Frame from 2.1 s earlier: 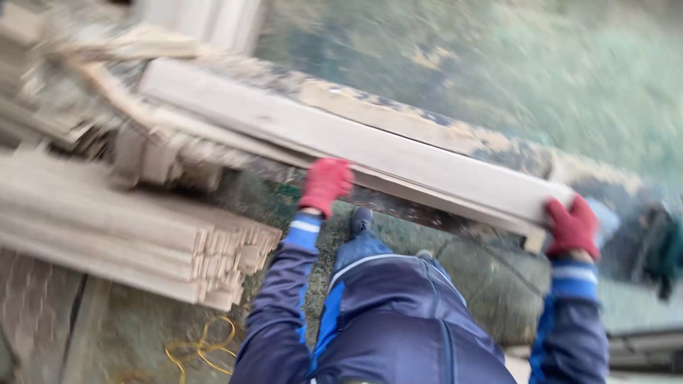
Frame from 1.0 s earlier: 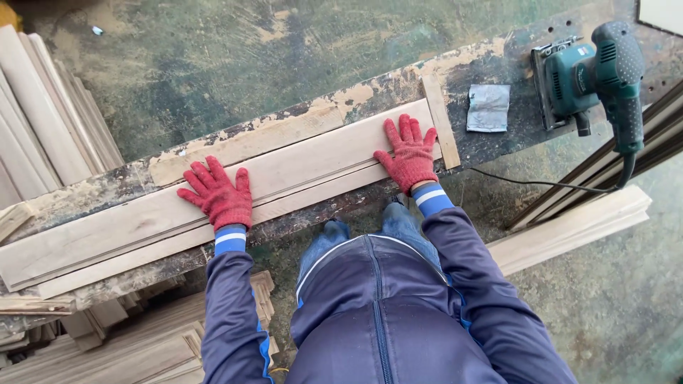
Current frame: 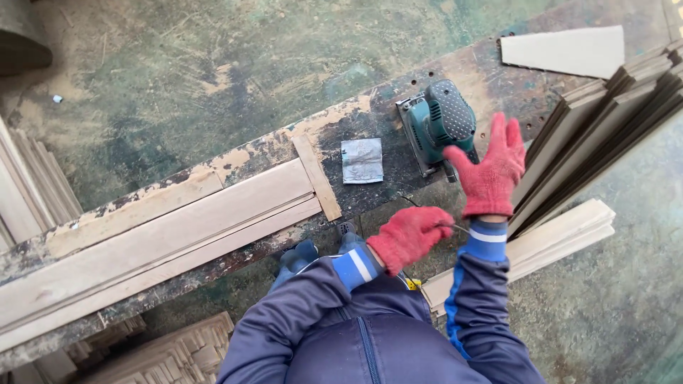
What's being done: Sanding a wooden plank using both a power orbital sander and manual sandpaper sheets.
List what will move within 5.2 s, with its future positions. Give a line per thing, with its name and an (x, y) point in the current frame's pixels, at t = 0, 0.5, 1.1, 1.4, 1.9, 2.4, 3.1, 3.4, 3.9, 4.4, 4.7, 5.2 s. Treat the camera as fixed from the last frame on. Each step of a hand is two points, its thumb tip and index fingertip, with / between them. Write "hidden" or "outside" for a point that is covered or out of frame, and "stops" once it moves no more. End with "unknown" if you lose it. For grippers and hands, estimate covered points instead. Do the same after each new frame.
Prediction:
teal and black orbital sander: (440, 126) (448, 113) (359, 161) (163, 288) (106, 312) (98, 312) (57, 339) (22, 353) outside (36, 342) (83, 311) (167, 246)
left hand: (436, 229)/(445, 226) (246, 273)/(243, 267) (182, 360)/(181, 351) outside/(183, 335) (83, 337)/(110, 316) (81, 324)/(109, 300) (25, 355)/(70, 326) (1, 360)/(38, 335) outside outside/(44, 341) (69, 324)/(105, 301) (126, 301)/(178, 268)
right hand: (446, 149)/(485, 130) (453, 147)/(450, 149) (374, 197)/(373, 190) (197, 318)/(204, 303) (109, 337)/(113, 328) (89, 348)/(96, 332) (35, 377)/(51, 357) outside/(9, 377) (12, 382)/(10, 363) (48, 365)/(53, 348) (75, 339)/(91, 330) (197, 265)/(204, 257)

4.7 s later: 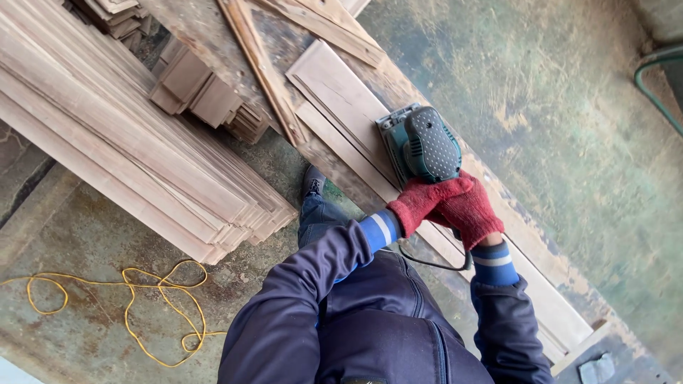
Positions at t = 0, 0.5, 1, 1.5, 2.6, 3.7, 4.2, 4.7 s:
teal and black orbital sander: (424, 145) (534, 233) (537, 249) (460, 197) (297, 49) (469, 200) (568, 305) (523, 284)
left hand: (466, 178)/(452, 176) (582, 288)/(550, 275) (572, 305)/(548, 299) (502, 240)/(496, 240) (337, 80)/(347, 91) (512, 240)/(494, 231) outside/(583, 352) (549, 352)/(550, 342)
right hand: (440, 178)/(437, 182) (528, 271)/(533, 273) (530, 301)/(534, 300) (474, 246)/(479, 248) (315, 84)/(323, 88) (485, 237)/(480, 237) (559, 340)/(556, 339) (529, 330)/(533, 330)

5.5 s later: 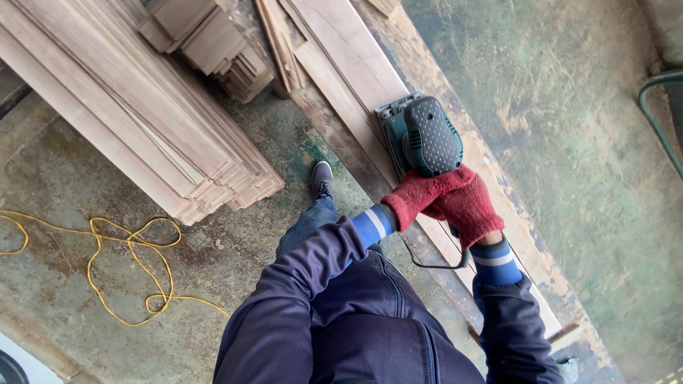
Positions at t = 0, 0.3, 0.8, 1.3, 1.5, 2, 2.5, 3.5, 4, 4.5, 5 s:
teal and black orbital sander: (424, 135) (383, 74) (309, 2) (357, 42) (387, 73) (474, 182) (547, 299) (451, 172) (404, 63) (417, 86) (492, 213)
left hand: (468, 174)/(444, 177) (433, 105)/(414, 117) (353, 20)/(359, 51) (400, 76)/(398, 94) (432, 112)/(423, 122) (523, 228)/(493, 220) (612, 377)/(563, 349) (500, 207)/(472, 202) (457, 94)/(442, 103) (467, 121)/(451, 131) (541, 248)/(515, 244)
right hand: (428, 183)/(437, 177) (391, 126)/(409, 123) (345, 67)/(366, 71) (375, 90)/(390, 104) (403, 125)/(416, 133) (478, 218)/(483, 229) (537, 334)/(539, 345) (452, 218)/(460, 207) (429, 145)/(433, 141) (437, 146)/(437, 151) (505, 243)/(501, 245)

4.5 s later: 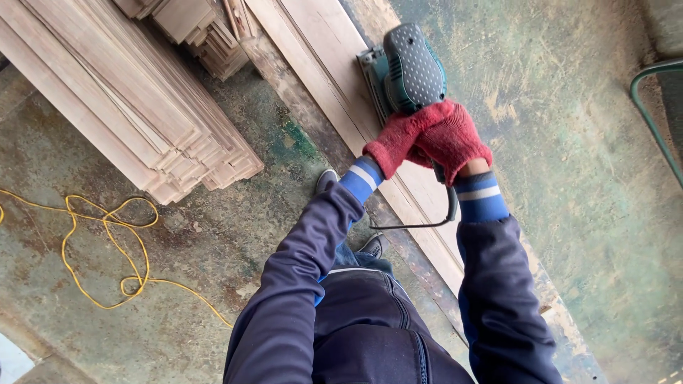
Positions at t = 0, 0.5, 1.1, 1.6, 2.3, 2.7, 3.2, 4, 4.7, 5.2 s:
teal and black orbital sander: (406, 71) (484, 201) (551, 323) (514, 274) (505, 248) (537, 297) (571, 335) (493, 253) (538, 293) (569, 326)
left hand: (454, 105)/(441, 118) (532, 236)/(508, 234) outside/(572, 381) (547, 317)/(523, 300) (509, 266)/(496, 265) (581, 361)/(547, 324) outside (533, 289)/(508, 280) (601, 351)/(552, 327) outside/(568, 365)
right hand: (427, 133)/(429, 139) (497, 231)/(493, 234) (545, 362)/(548, 359) (526, 314)/(521, 300) (518, 289)/(521, 282) (520, 332)/(524, 323) (535, 372)/(542, 370) (480, 298)/(495, 278) (512, 325)/(523, 314) (549, 357)/(548, 358)

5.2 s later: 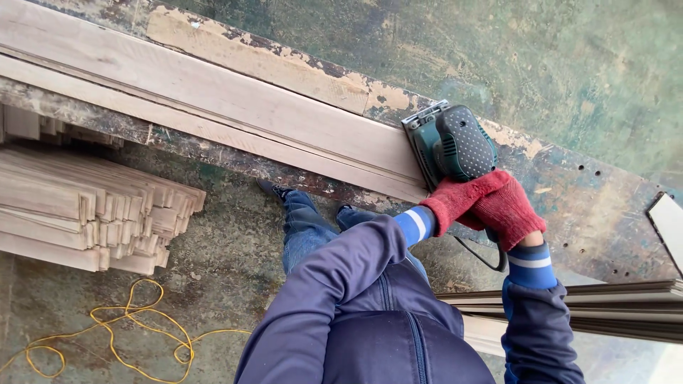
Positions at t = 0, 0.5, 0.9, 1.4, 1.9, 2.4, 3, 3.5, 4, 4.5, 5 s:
teal and black orbital sander: (451, 144) (400, 153) (347, 153) (404, 143) (452, 171) (355, 155) (264, 111) (153, 110) (101, 97) (23, 69) (102, 70)
left hand: (506, 179)/(480, 181) (458, 178)/(439, 175) (380, 164)/(381, 170) (475, 164)/(449, 168) (501, 212)/(497, 216) (412, 174)/(410, 178) (294, 127)/(315, 148) (167, 114)/(210, 130) (98, 94)/(148, 108) (56, 80)/(94, 84) (127, 81)/(168, 92)
right hand: (460, 188)/(470, 188) (422, 187)/(421, 178) (368, 190)/(379, 180) (441, 196)/(442, 188) (469, 216)/(477, 208) (374, 186)/(392, 175) (301, 156)/(316, 142) (199, 145)/(212, 131) (145, 118)/(157, 112) (59, 107)/(77, 94) (139, 104)/(160, 98)

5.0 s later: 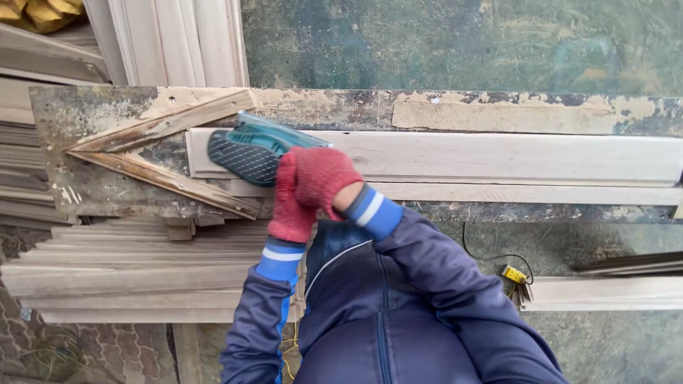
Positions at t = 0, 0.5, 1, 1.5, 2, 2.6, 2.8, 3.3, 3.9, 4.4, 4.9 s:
teal and black orbital sander: (256, 149) (420, 144) (551, 149) (548, 163) (435, 149) (311, 157) (275, 161) (207, 185) (444, 154) outside outside
left hand: (279, 153)/(307, 150) (496, 150)/(459, 153) (629, 186)/(604, 187) (631, 194)/(617, 196) (505, 160)/(499, 158) (357, 154)/(357, 151) (314, 155)/(318, 149) (259, 188)/(258, 182) (438, 205)/(439, 177) outside (614, 180)/(599, 137)
right hand: (299, 173)/(310, 160) (453, 187)/(458, 171) (568, 201)/(579, 191) (590, 202)/(582, 187) (485, 177)/(479, 158) (345, 182)/(341, 164) (317, 182)/(312, 160) (242, 205)/(246, 196) (477, 213)/(483, 199) outside outside

